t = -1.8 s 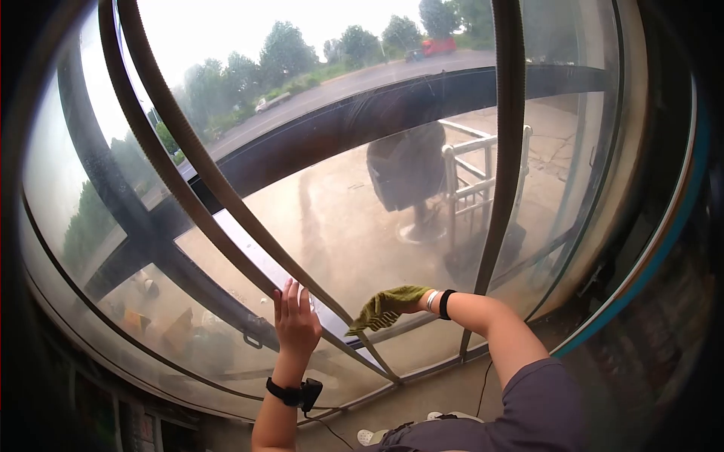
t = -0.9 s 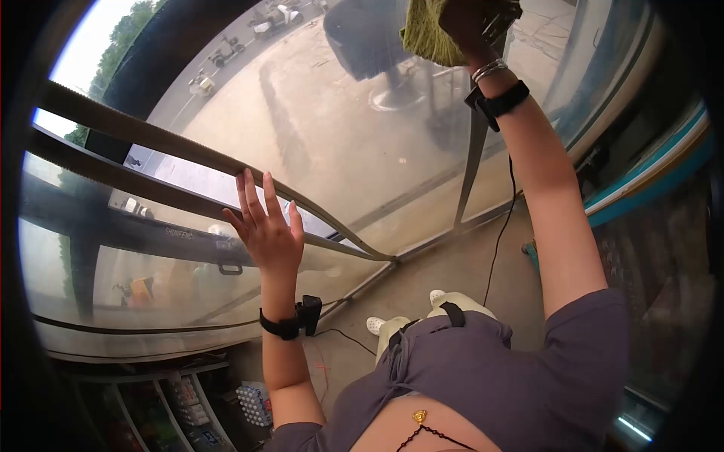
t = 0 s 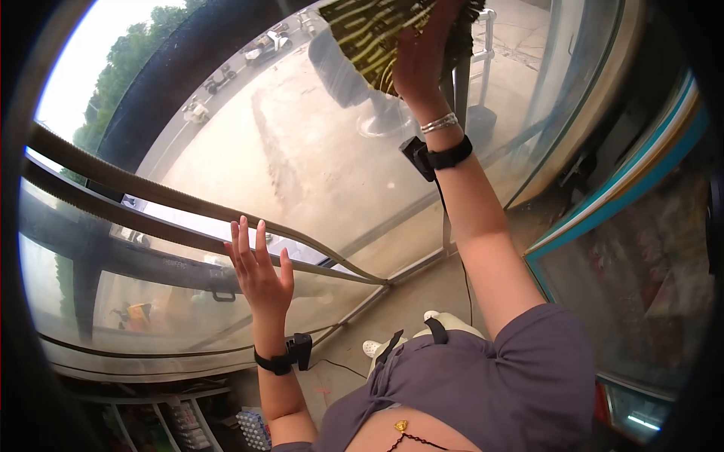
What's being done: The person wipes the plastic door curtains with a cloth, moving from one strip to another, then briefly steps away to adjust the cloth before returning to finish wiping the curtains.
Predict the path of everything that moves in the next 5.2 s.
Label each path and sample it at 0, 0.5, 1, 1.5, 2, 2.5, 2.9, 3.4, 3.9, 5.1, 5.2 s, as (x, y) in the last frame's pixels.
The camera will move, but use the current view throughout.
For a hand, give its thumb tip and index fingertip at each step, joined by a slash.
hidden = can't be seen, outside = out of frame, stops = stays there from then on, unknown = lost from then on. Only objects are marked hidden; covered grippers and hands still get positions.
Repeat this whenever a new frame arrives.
green striped cloth: (390, 40) (507, 162) (389, 279) (346, 383) outside outside outside outside hidden hidden hidden
clear plastic curtain strip: (328, 158) outside stops
left hand: (278, 249)/(261, 220) (365, 275)/(354, 241) (324, 304)/(330, 288) (322, 398)/(324, 384) outside outside outside outside unknown
right hand: (403, 26)/outside (558, 149)/(512, 100) (406, 215)/(339, 244) (370, 365)/(363, 355) (345, 421)/(346, 424) (315, 449)/(319, 448) outside outside outside outside outside

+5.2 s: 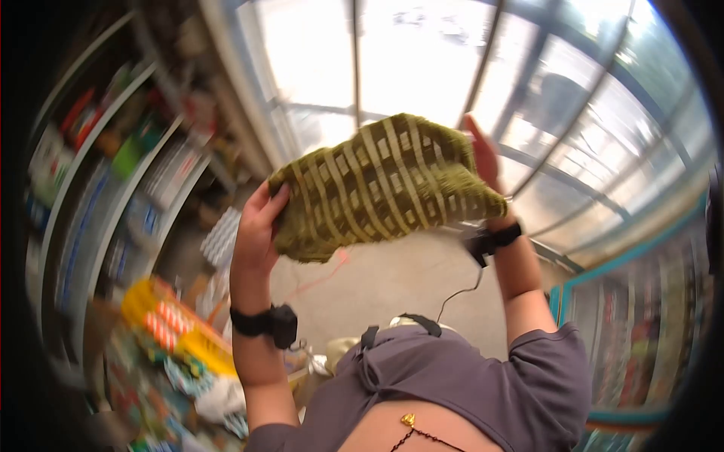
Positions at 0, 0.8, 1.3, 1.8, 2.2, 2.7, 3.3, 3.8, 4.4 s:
green striped cloth: (385, 186) (645, 302) (649, 154) (622, 70) (655, 63) (616, 118) (628, 52) (573, 145) (628, 97)
clear plastic curtain strip: (543, 124) (543, 124) (543, 124) (612, 115) (612, 103) (594, 103) (604, 105) (592, 120) (613, 122)
left hand: (282, 182)/(293, 171) (535, 220)/(533, 221) unknown
right hand: (461, 131)/(433, 134) (636, 308)/(652, 285) unknown

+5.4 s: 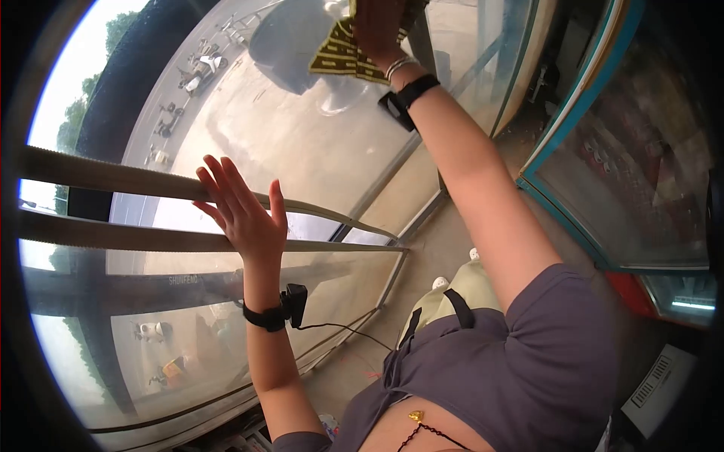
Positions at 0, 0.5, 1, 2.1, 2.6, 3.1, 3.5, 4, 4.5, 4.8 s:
green striped cloth: (356, 45) (367, 191) (571, 139) hidden hidden hidden hidden hidden outside hidden
clear plastic curtain strip: (322, 141) (319, 98) hidden hidden hidden hidden hidden hidden hidden hidden
clear plastic curtain strip: (475, 68) (475, 68) (475, 68) outside outside outside outside hidden outside outside
left hand: (274, 176)/(222, 155) (259, 172)/(216, 150) (457, 108)/(440, 52) unknown
right hand: (355, 2)/outside (355, 192)/(358, 187) (548, 131)/(544, 99) unknown

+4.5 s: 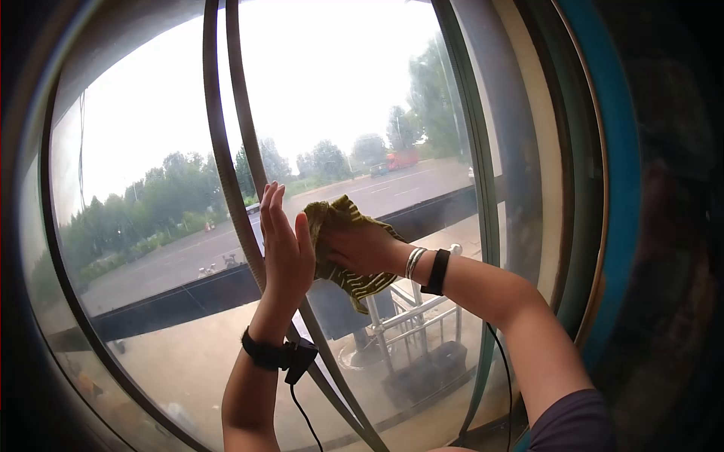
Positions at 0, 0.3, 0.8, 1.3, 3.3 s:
green striped cloth: (348, 249) (329, 170) (393, 50) (428, 176) (305, 219)
clear plastic curtain strip: (390, 237) (381, 221) (362, 208) (374, 237) (398, 322)
left hand: (298, 215)/(281, 187) (326, 261)/(303, 229) (332, 263)/(301, 231) (330, 263)/(300, 230) (347, 317)/(341, 287)
right hand: (326, 248)/(313, 221) (311, 166)/(306, 141) (366, 40)/(386, 15) (411, 187)/(420, 155) (291, 195)/(286, 163)

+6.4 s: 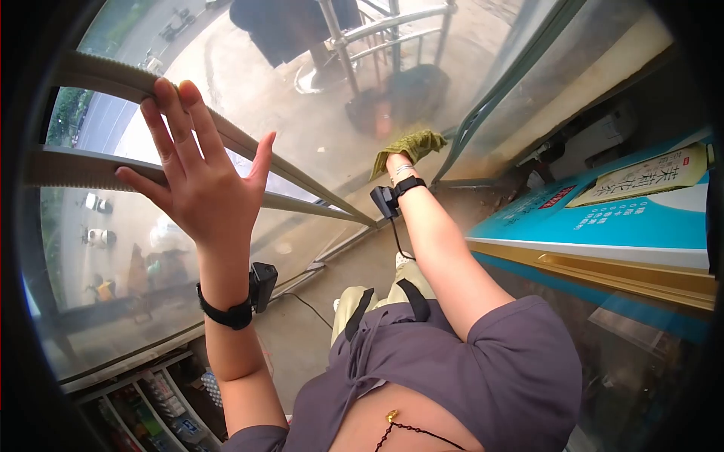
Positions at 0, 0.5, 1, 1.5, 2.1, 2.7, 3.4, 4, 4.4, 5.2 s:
green striped cloth: (407, 149) (256, 122) (348, 163) (351, 172) (350, 168) (351, 206) (362, 222) hidden hidden (224, 273)
clear plastic curtain strip: (147, 254) (147, 254) (147, 254) (147, 254) (147, 254) (171, 301) (180, 321) (199, 415) (168, 403) (195, 443)
clear plastic curtain strip: (362, 90) (336, 194) (342, 160) (337, 147) (336, 139) (390, 127) (390, 127) (390, 127) (390, 127) hidden
clear plastic curtain strip: hidden hidden hidden hidden hidden (152, 354) (152, 354) (152, 354) (155, 341) (161, 318)
left hand: (270, 126)/(189, 78) (191, 150)/(163, 97) (220, 186)/(208, 141) (228, 216)/(219, 178) (225, 196)/(209, 155) (275, 296)/(249, 271) (296, 367)/(274, 355) (274, 421)/(257, 424) (214, 390)/(178, 394) (194, 429)/(181, 447)
right hand: (386, 140)/(397, 134) (224, 44)/outside (343, 177)/(340, 165) (358, 175)/(348, 173) (348, 170)/(339, 164) (356, 188)/(349, 194) (348, 216)/(341, 202) (246, 369)/(251, 361) (242, 426)/(234, 415) (183, 279)/(181, 268)

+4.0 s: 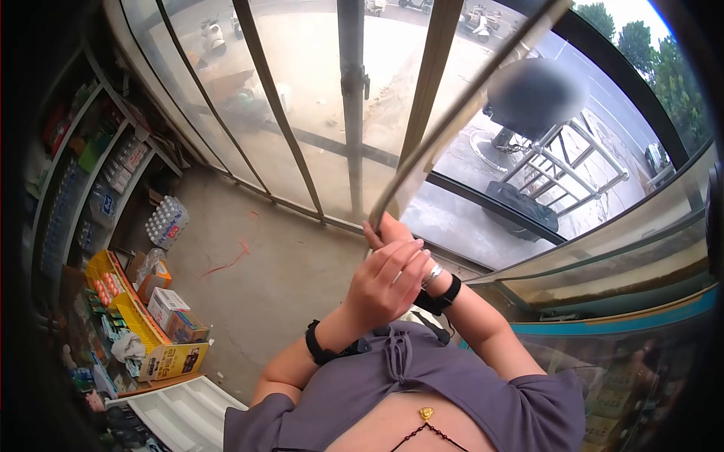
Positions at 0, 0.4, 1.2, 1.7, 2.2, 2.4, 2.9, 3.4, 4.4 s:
green striped cloth: hidden hidden (405, 159) (367, 158) (375, 93) (478, 120) (553, 140) (542, 134) (449, 81)
clear plastic curtain strip: (413, 169) (326, 122) (178, 195) (168, 214) (151, 211) (153, 204) (169, 169) (185, 138) (227, 132)
clear plastic curtain strip: (339, 102) (341, 103) (343, 106) (309, 105) (380, 54) stops
black-framed glass door: (532, 113) (532, 113) (532, 113) (532, 113) (532, 113) (532, 113) (478, 78) (493, 72) (517, 80)
left hand: (416, 269)/(425, 249) (391, 185)/(394, 136) (241, 179)/(207, 157) (236, 226)/(198, 211) (232, 240)/(194, 234) (238, 235)/(202, 225) unknown
right hand: (366, 220)/(379, 220) (275, 253)/(279, 235) (381, 121)/(379, 116) (329, 119)/(330, 116) (372, 71)/(368, 70) (490, 105)/(495, 99) (502, 122)/(519, 106) (489, 117)/(507, 98) (420, 94)/(426, 65)

